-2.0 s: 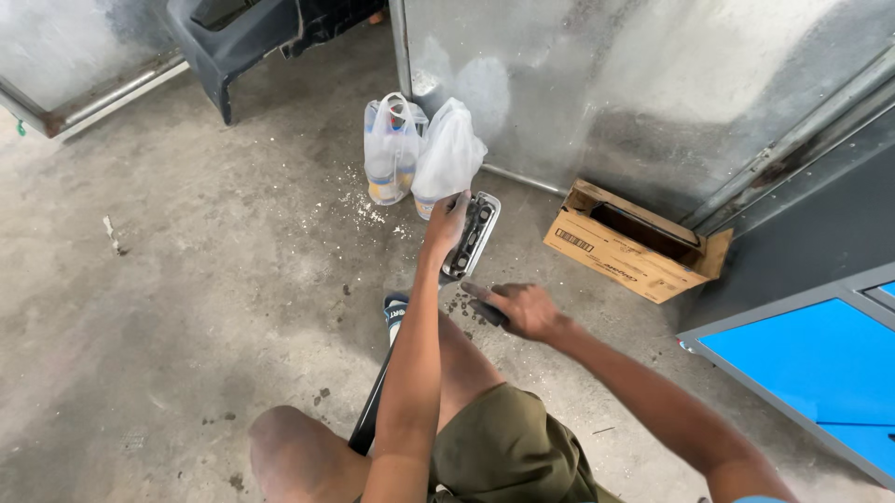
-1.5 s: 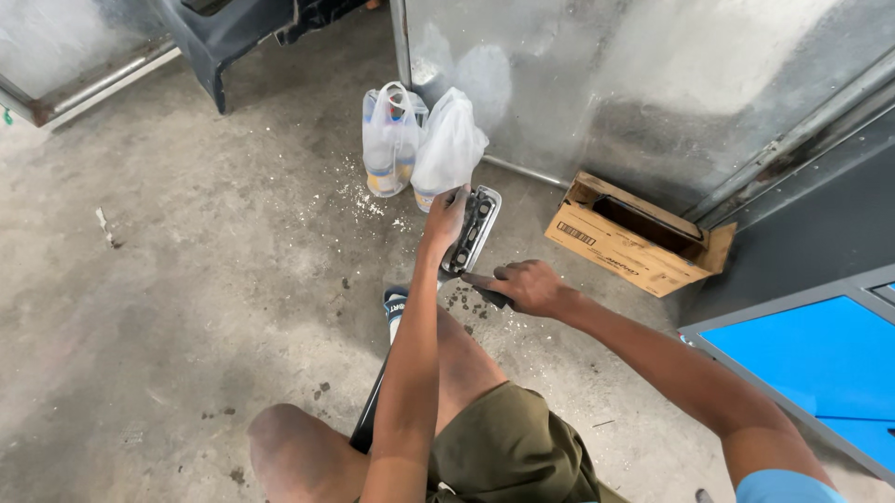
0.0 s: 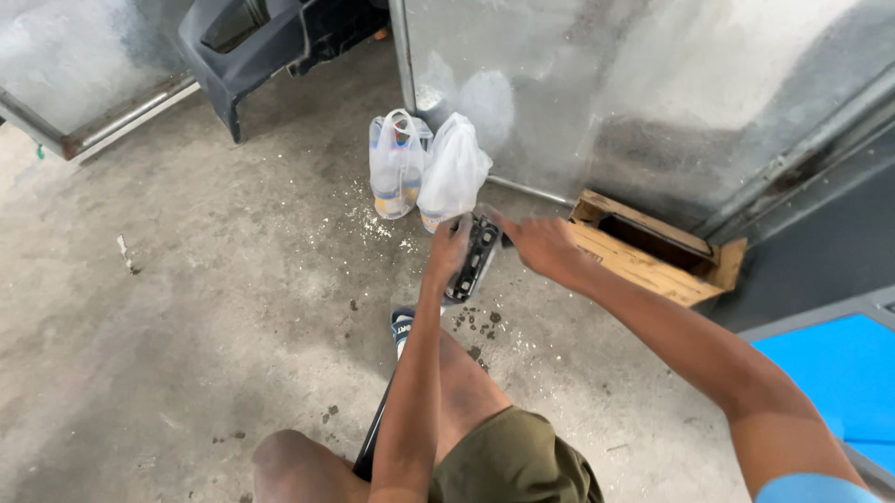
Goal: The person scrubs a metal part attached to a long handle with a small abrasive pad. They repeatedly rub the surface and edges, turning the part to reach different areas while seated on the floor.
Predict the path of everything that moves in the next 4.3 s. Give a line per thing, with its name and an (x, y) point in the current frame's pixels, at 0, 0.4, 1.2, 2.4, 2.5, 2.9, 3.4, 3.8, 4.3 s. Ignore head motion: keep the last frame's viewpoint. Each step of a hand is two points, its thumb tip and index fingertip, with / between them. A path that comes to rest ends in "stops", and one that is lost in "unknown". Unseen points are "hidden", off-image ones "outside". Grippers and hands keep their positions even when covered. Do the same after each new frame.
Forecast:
long black rail with metal bracket end: (473, 260) (474, 265) (455, 259) (456, 260) (454, 257) (444, 249) (452, 258) (450, 251) (567, 322)
folded piece of sandpaper: (505, 236) (531, 264) (500, 289) (490, 247) (493, 254) (498, 260) (487, 215) (483, 209) (608, 282)
left hand: (474, 206)/(478, 217) (475, 209)/(477, 229) (453, 204)/(455, 218) (455, 204)/(458, 221) (452, 204)/(457, 221) (443, 199)/(447, 213) (443, 214)/(452, 225) (445, 205)/(454, 225) (561, 271)/(566, 281)
right hand: (530, 247)/(491, 210) (540, 256)/(500, 227) (507, 299)/(491, 241) (494, 263)/(471, 210) (500, 271)/(480, 217) (489, 261)/(491, 259) (473, 218)/(478, 214) (494, 208)/(488, 213) (585, 277)/(591, 272)

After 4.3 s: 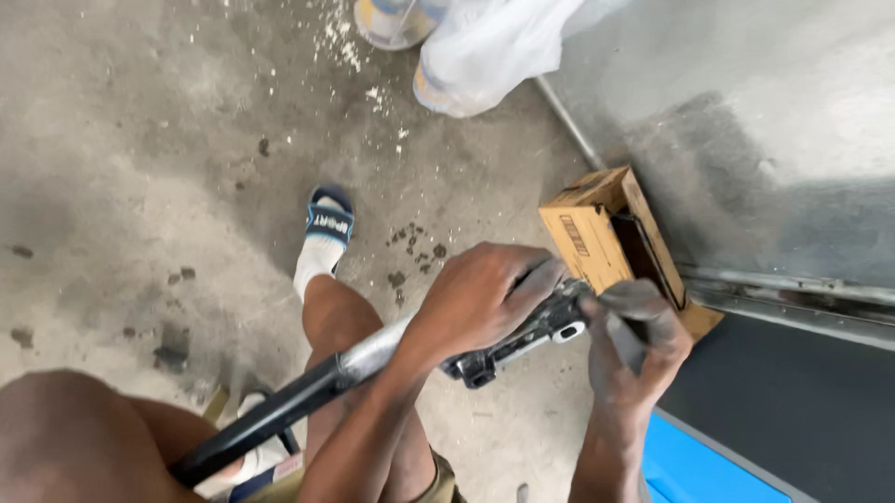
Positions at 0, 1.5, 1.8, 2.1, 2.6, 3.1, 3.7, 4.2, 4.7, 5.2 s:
long black rail with metal bracket end: (515, 344) (374, 85) (367, 103) (350, 106) (318, 109) (306, 115) (337, 127) (342, 115) (346, 126) (349, 139)
folded piece of sandpaper: (624, 335) (519, 17) (500, 52) (481, 62) (464, 53) (448, 102) (458, 88) (471, 79) (478, 94) (483, 97)
left hand: (558, 262)/(552, 271) outside outside/(422, 2) outside/(415, 18) (365, 0)/(383, 40) (363, 11)/(380, 36) (382, 31)/(395, 62) (386, 14)/(400, 34) (395, 50)/(403, 49) (394, 46)/(404, 48)
right hand: (591, 297)/(607, 299) outside (468, 5)/outside (450, 18)/(468, 21) (444, 19)/(460, 16) (427, 52)/(432, 43) (435, 45)/(461, 44) (427, 50)/(464, 47) (445, 46)/(474, 42) (460, 73)/(495, 59)

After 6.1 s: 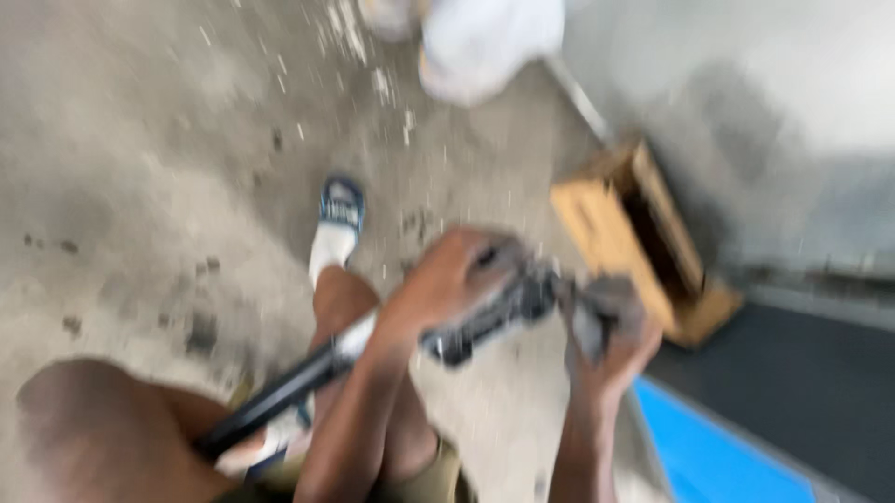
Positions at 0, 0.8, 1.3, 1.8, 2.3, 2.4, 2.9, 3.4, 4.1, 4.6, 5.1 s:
long black rail with metal bracket end: (489, 319) (506, 325) (504, 327) (500, 335) (491, 334) (497, 334) (492, 300) (490, 281) (494, 299) (497, 303) (509, 325)
folded piece of sandpaper: (587, 324) (600, 309) (587, 321) (594, 312) (577, 327) (589, 331) (611, 348) (603, 363) (660, 478) outside (651, 379)
left hand: (530, 264)/(526, 265) (536, 266)/(540, 255) (539, 264)/(537, 265) (529, 280)/(532, 268) (529, 276)/(528, 278) (526, 281)/(530, 283) (518, 237)/(522, 253) (552, 216)/(525, 210) (539, 235)/(514, 241) (542, 249)/(520, 248) (543, 261)/(527, 273)
right hand: (551, 284)/(583, 290) (568, 276)/(598, 290) (563, 274)/(591, 283) (554, 283)/(583, 291) (551, 299)/(574, 301) (551, 289)/(573, 300) (594, 327)/(607, 323) (591, 362)/(597, 350) (668, 457)/(649, 447) outside (627, 372)/(637, 359)

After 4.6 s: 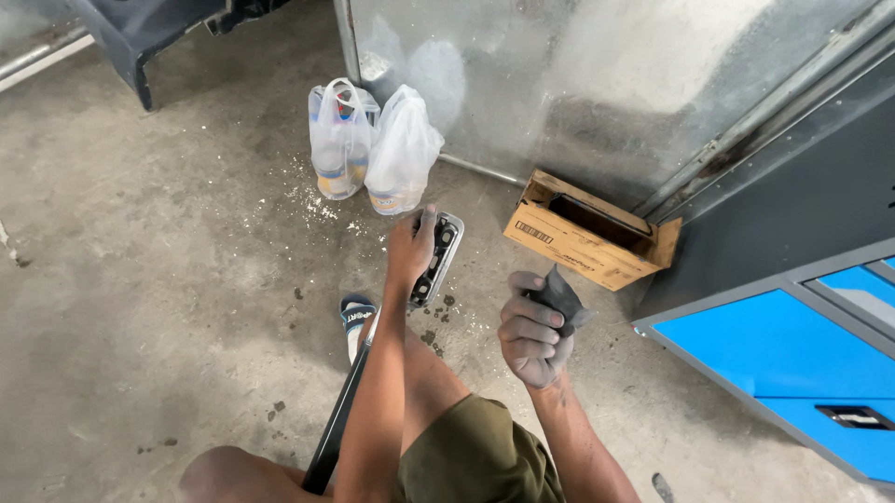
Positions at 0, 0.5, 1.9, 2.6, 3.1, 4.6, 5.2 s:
long black rail with metal bracket end: (435, 260) (439, 259) (474, 266) (477, 252) (487, 247) (484, 253) (483, 243)
folded piece of sandpaper: (561, 299) (519, 226) (514, 220) (498, 188) (524, 178) (519, 202) (518, 188)
left hand: (432, 205)/(432, 223) (428, 204)/(435, 226) (469, 232)/(472, 232) (466, 206)/(478, 226) (480, 189)/(493, 208) (482, 209)/(494, 230) (476, 201)/(487, 209)
right hand: (557, 288)/(544, 286) (503, 230)/(506, 223) (499, 227)/(513, 216) (489, 197)/(499, 199) (511, 188)/(516, 179) (507, 206)/(519, 203) (498, 201)/(517, 197)

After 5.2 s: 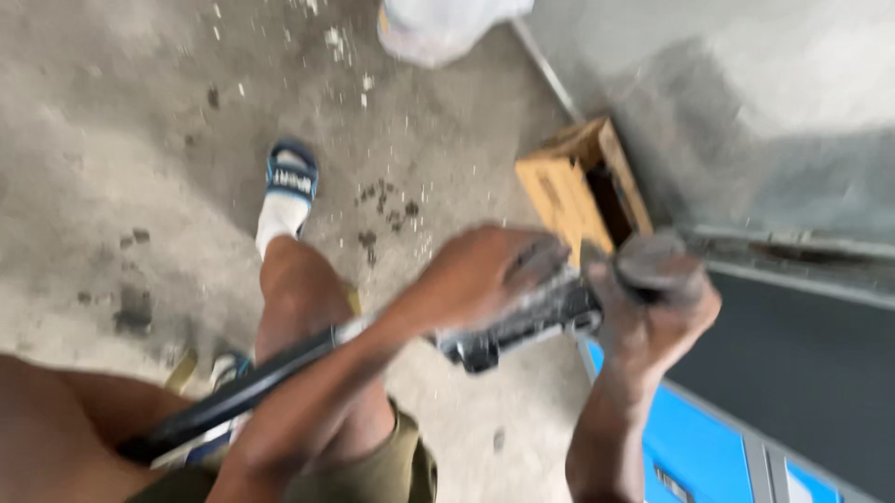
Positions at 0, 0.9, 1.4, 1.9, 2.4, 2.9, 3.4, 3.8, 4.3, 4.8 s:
long black rail with metal bracket end: (524, 320) (515, 327) (515, 322) (518, 322) (528, 320) (511, 317) (507, 314) (491, 297) (503, 287) (492, 281)
folded piece of sandpaper: (632, 284) (618, 323) (627, 295) (615, 303) (641, 303) (601, 290) (593, 300) (576, 286) (574, 257) (594, 229)
left hand: (558, 257)/(559, 259) (547, 275)/(550, 277) (543, 261)/(541, 269) (561, 270)/(557, 262) (575, 257)/(563, 239) (549, 261)/(546, 264) (543, 251)/(524, 261) (520, 226)/(495, 241) (536, 220)/(514, 225) (531, 211)/(518, 219)
right hand: (588, 274)/(620, 292) (585, 293)/(617, 309) (597, 279)/(621, 291) (591, 276)/(618, 295) (600, 282)/(623, 302) (585, 273)/(609, 294) (565, 272)/(598, 286) (557, 260)/(580, 274) (568, 267)/(593, 269) (588, 231)/(605, 245)

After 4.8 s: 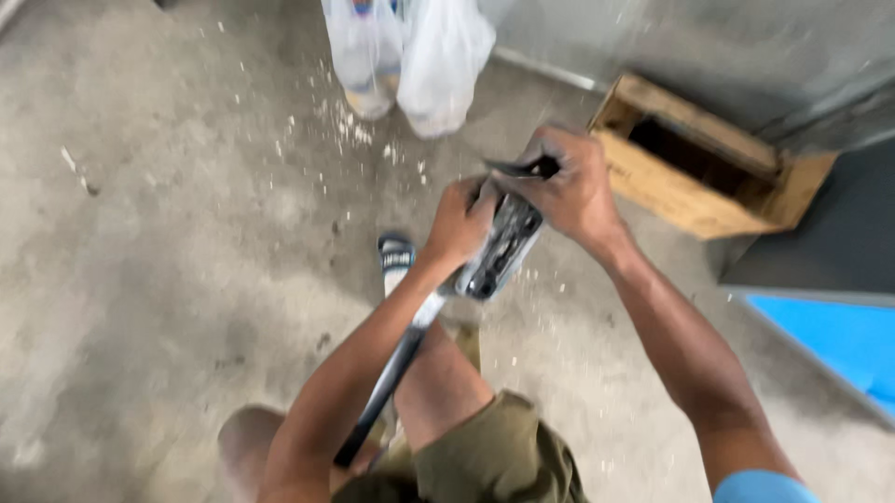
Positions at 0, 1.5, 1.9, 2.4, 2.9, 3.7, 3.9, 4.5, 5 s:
long black rail with metal bracket end: (499, 249) (497, 232) (495, 230) (497, 232) (494, 229) (497, 227) (499, 227) (492, 222) (491, 225)
folded piece of sandpaper: (523, 168) (576, 198) (518, 279) (564, 222) (570, 201) (569, 186) (549, 235) (558, 223) (565, 208)
left hand: (494, 183)/(497, 195) (501, 157)/(500, 171) (495, 160)/(498, 180) (495, 164)/(500, 174) (497, 162)/(496, 173) (489, 170)/(482, 189) (489, 171)/(489, 181) (484, 169)/(480, 177) (482, 167)/(484, 165)
right hand: (519, 171)/(542, 174) (571, 202)/(536, 176) (538, 272)/(507, 240) (573, 234)/(554, 192) (548, 194)/(558, 189) (546, 199)/(548, 206) (541, 212)/(546, 216) (544, 198)/(546, 205) (543, 192)/(552, 187)

